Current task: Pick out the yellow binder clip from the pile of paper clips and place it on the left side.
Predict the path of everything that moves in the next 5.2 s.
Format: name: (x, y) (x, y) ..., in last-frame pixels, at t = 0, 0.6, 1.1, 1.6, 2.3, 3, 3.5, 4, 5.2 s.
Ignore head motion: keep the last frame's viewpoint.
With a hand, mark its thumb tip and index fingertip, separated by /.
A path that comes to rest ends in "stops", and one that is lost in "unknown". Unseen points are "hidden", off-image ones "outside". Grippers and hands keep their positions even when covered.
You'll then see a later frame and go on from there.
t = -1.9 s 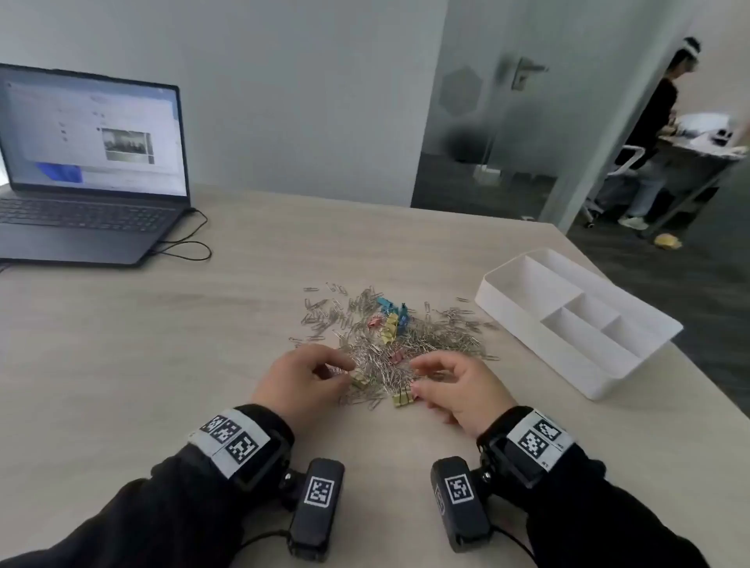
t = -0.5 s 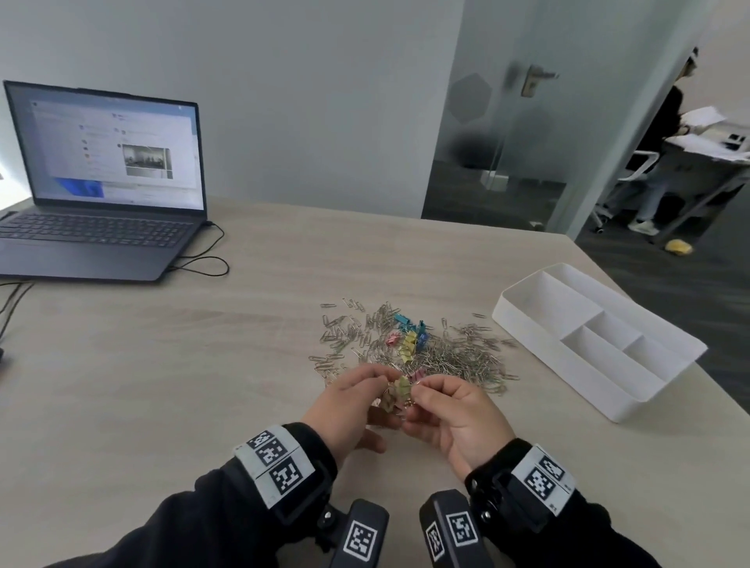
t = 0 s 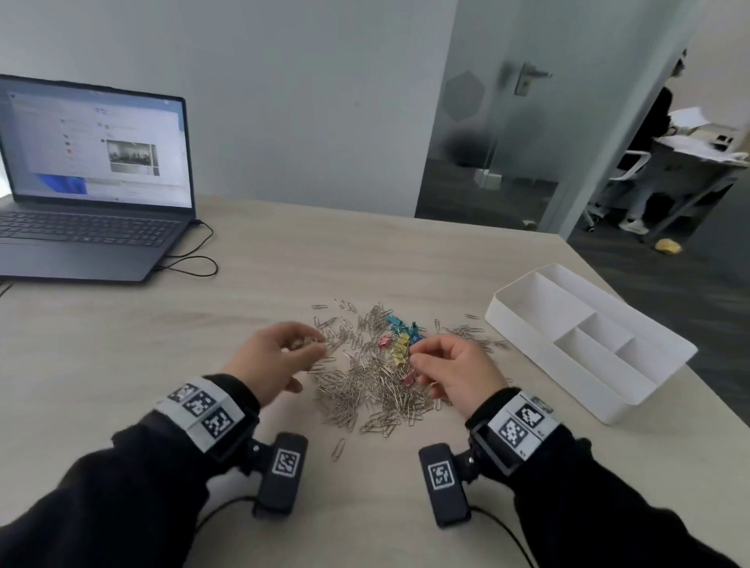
yellow binder clip: (307, 344) (266, 370) (199, 381) stops
yellow binder clip: (400, 354) (400, 354) (399, 352) (399, 350) (405, 354) (374, 361) (353, 362) (357, 366) (351, 396)
yellow binder clip: hidden hidden hidden hidden hidden (388, 362) (374, 368) hidden (387, 383)
left hand: (325, 348)/(324, 343) (276, 350)/(277, 343) (379, 371)/(382, 352) (261, 352)/(262, 352) (316, 355)/(320, 357) (390, 376)/(394, 350) (370, 374)/(368, 346) (359, 354)/(363, 358) (353, 381)/(344, 382)
right hand: (414, 362)/(412, 357) (405, 369)/(403, 370) (367, 363)/(371, 361) (395, 355)/(389, 342) (410, 359)/(398, 357) (395, 359)/(395, 353) (386, 365)/(384, 361) (365, 363)/(365, 363) (388, 363)/(382, 378)

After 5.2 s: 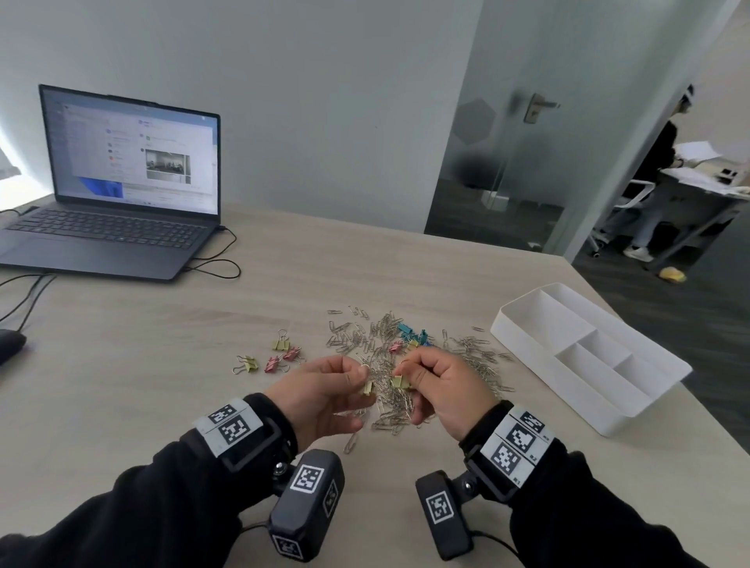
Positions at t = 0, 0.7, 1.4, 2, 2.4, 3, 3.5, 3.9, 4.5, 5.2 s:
yellow binder clip: (369, 388) hidden hidden hidden hidden (246, 371) (246, 371) hidden hidden hidden
yellow binder clip: (398, 383) (350, 388) (314, 379) (282, 371) hidden hidden hidden hidden hidden hidden
yellow binder clip: (412, 344) (412, 344) (412, 344) (411, 339) (419, 335) (398, 353) (393, 349) (399, 346) (392, 342) hidden
pink binder clip: (395, 347) (395, 347) (395, 347) (395, 347) (406, 346) (395, 356) (384, 366) (354, 350) hidden hidden
blue binder clip: (422, 337) (422, 337) (422, 337) (422, 346) (422, 353) (414, 356) (406, 359) (400, 362) (392, 359) (383, 363)
left hand: (370, 376)/(361, 377) (292, 359)/(287, 350) (290, 376)/(288, 373) (296, 344)/(295, 344) (335, 343)/(338, 346) (391, 358)/(392, 349) (381, 357)/(385, 352) (352, 343)/(360, 339) (324, 337)/(331, 333) (353, 342)/(354, 341)
right hand: (400, 363)/(396, 377) (355, 388)/(358, 385) (423, 335)/(427, 327) (421, 342)/(414, 337) (433, 340)/(428, 335) (402, 356)/(405, 348) (396, 355)/(392, 351) (401, 352)/(398, 349) (394, 352)/(392, 347) (381, 355)/(380, 352)

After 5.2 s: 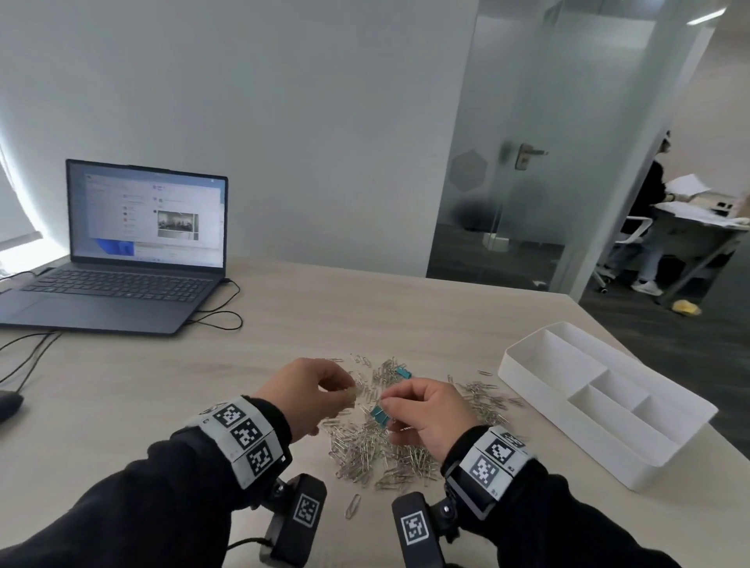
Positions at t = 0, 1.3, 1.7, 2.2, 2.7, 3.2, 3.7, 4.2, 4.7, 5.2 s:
blue binder clip: hidden hidden (395, 382) (326, 407) (264, 430) hidden hidden hidden hidden hidden
blue binder clip: hidden hidden hidden hidden (426, 401) (428, 401) (374, 383) (318, 387) (259, 402) hidden
blue binder clip: (403, 372) (403, 372) (403, 372) (403, 372) (403, 372) (403, 372) (403, 372) (403, 372) (402, 371) (289, 433)
left hand: (353, 392)/(353, 391) (364, 396)/(359, 393) (293, 392)/(295, 396) (365, 408)/(368, 397) (269, 404)/(280, 403) (309, 390)/(311, 392) (380, 389)/(377, 366) (319, 391)/(322, 386) (267, 407)/(271, 405) (261, 400)/(270, 396)
right hand: (382, 405)/(380, 401) (378, 391)/(380, 387) (391, 389)/(385, 373) (359, 415)/(361, 408) (437, 384)/(436, 381) (428, 395)/(419, 392) (377, 391)/(374, 376) (406, 346)/(397, 352) (408, 364)/(408, 376) (303, 428)/(285, 429)

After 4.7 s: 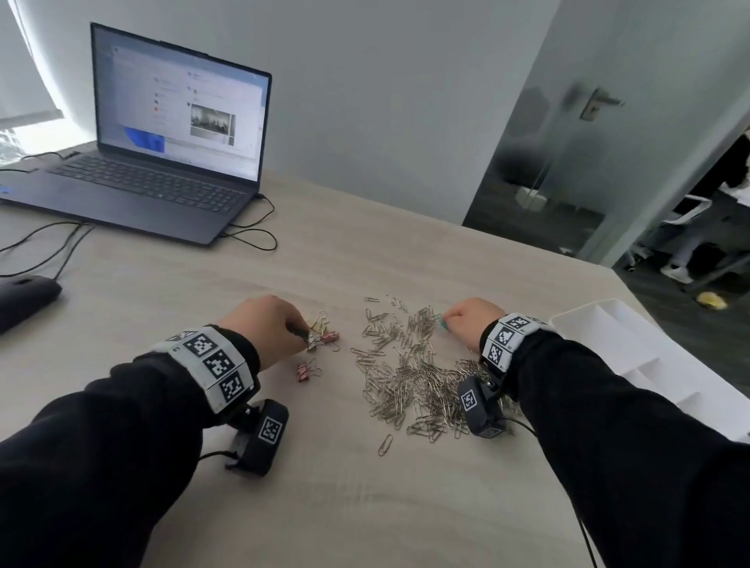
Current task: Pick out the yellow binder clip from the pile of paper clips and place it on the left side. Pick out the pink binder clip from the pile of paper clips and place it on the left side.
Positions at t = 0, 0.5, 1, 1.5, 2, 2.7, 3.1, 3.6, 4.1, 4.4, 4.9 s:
white divided organizer tray: (650, 375) (650, 375) (650, 375) (650, 375) (650, 375) (650, 375) (650, 375) (650, 375) (665, 375) (676, 372) (666, 377)
pile of silver paper clips: (416, 377) (416, 377) (416, 377) (416, 377) (478, 384) (466, 391) (453, 401) stops
blue binder clip: (442, 322) (330, 368) hidden hidden hidden hidden hidden hidden hidden hidden hidden
small bunch of silver paper clips: hidden hidden hidden hidden hidden (520, 379) (594, 307) (597, 331) (599, 356) stops
small bunch of silver paper clips: hidden hidden hidden hidden hidden (453, 379) (442, 368) (456, 353) (568, 333) (621, 324) (600, 357)
left hand: (307, 337)/(310, 336) (304, 331)/(312, 328) (382, 383)/(388, 384) (433, 394)/(435, 367) (458, 407)/(462, 363) (450, 377)/(456, 374) (442, 373)/(446, 372) (452, 359)/(460, 360) (556, 336)/(561, 334) (611, 323)/(614, 321) (565, 319)/(562, 324)
right hand: (449, 317)/(445, 328) (346, 365)/(324, 362) (474, 370)/(463, 368) (546, 413)/(553, 390) (488, 414)/(488, 363) (511, 387)/(513, 381) (596, 317)/(591, 313) (582, 337)/(581, 342) (611, 385)/(584, 349) (608, 390)/(584, 374) (594, 387)/(574, 373)

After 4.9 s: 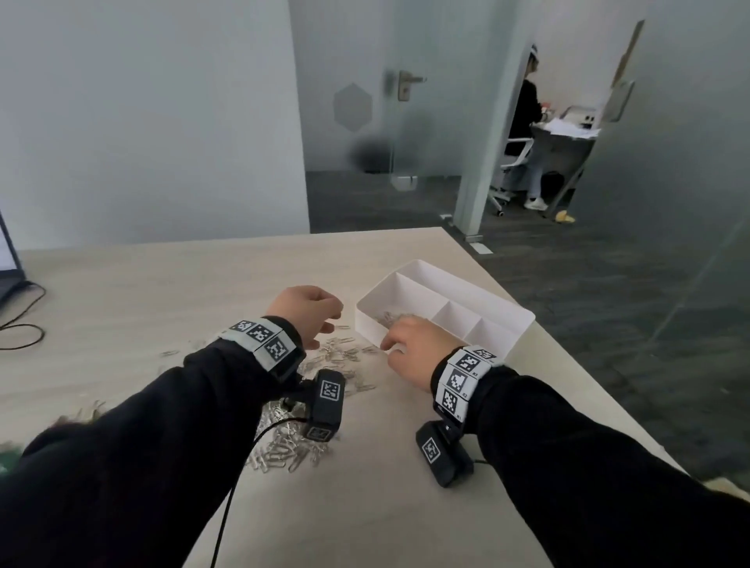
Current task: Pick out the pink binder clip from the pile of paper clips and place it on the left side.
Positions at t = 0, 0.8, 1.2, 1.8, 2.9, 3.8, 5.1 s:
pile of silver paper clips: (295, 416) (281, 413) (277, 413) (288, 415) (272, 426) (264, 425) (234, 439)
left hand: (340, 301)/(342, 307) (235, 373)/(232, 355) (204, 320)/(215, 314) (271, 377)/(272, 370) (245, 362)/(261, 365) (186, 404)/(188, 387) (147, 436)/(158, 446)
right hand: (391, 353)/(379, 346) (287, 353)/(303, 346) (305, 300)/(317, 307) (279, 334)/(286, 331) (283, 347)/(286, 361) (287, 374)/(285, 349) (258, 416)/(253, 438)

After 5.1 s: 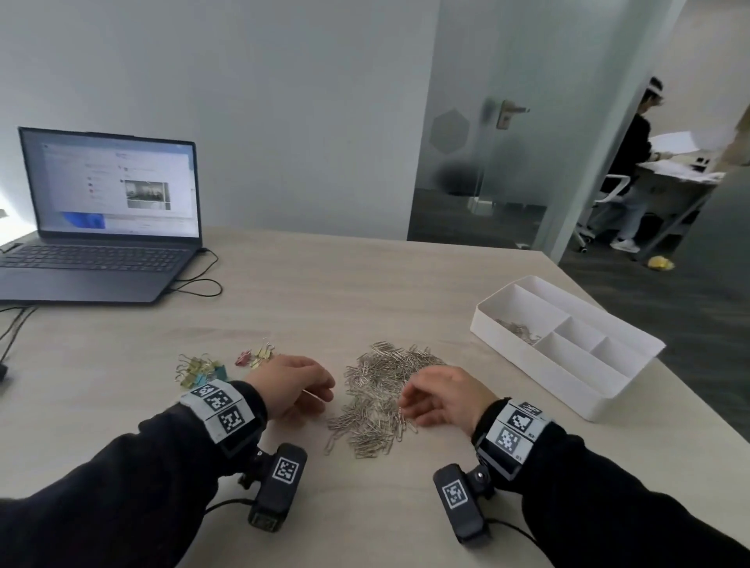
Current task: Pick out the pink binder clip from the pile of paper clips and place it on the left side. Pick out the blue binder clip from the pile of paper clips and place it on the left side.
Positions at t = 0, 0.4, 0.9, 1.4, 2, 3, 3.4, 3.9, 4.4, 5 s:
white divided organizer tray: (565, 344) (565, 344) (565, 344) (565, 344) (565, 344) (565, 344) (565, 344) (565, 344) (540, 329) (504, 317)
pile of silver paper clips: (381, 396) (402, 383) (393, 381) (414, 380) (408, 381) (417, 389) stops
small bunch of silver paper clips: hidden hidden hidden hidden hidden (453, 357) (509, 293) hidden hidden (448, 312)
left hand: (324, 376)/(331, 386) (356, 390)/(361, 400) (344, 403)/(345, 426) (389, 375)/(397, 389) (391, 409)/(390, 355) (391, 388)/(393, 378) stops
right hand: (409, 379)/(405, 396) (377, 406)/(375, 425) (434, 358)/(427, 374) (449, 370)/(451, 389) (422, 420)/(422, 356) (450, 368)/(447, 361) (516, 303)/(511, 297) (501, 314)/(504, 319) (497, 333)/(485, 338) (470, 331)/(455, 331)

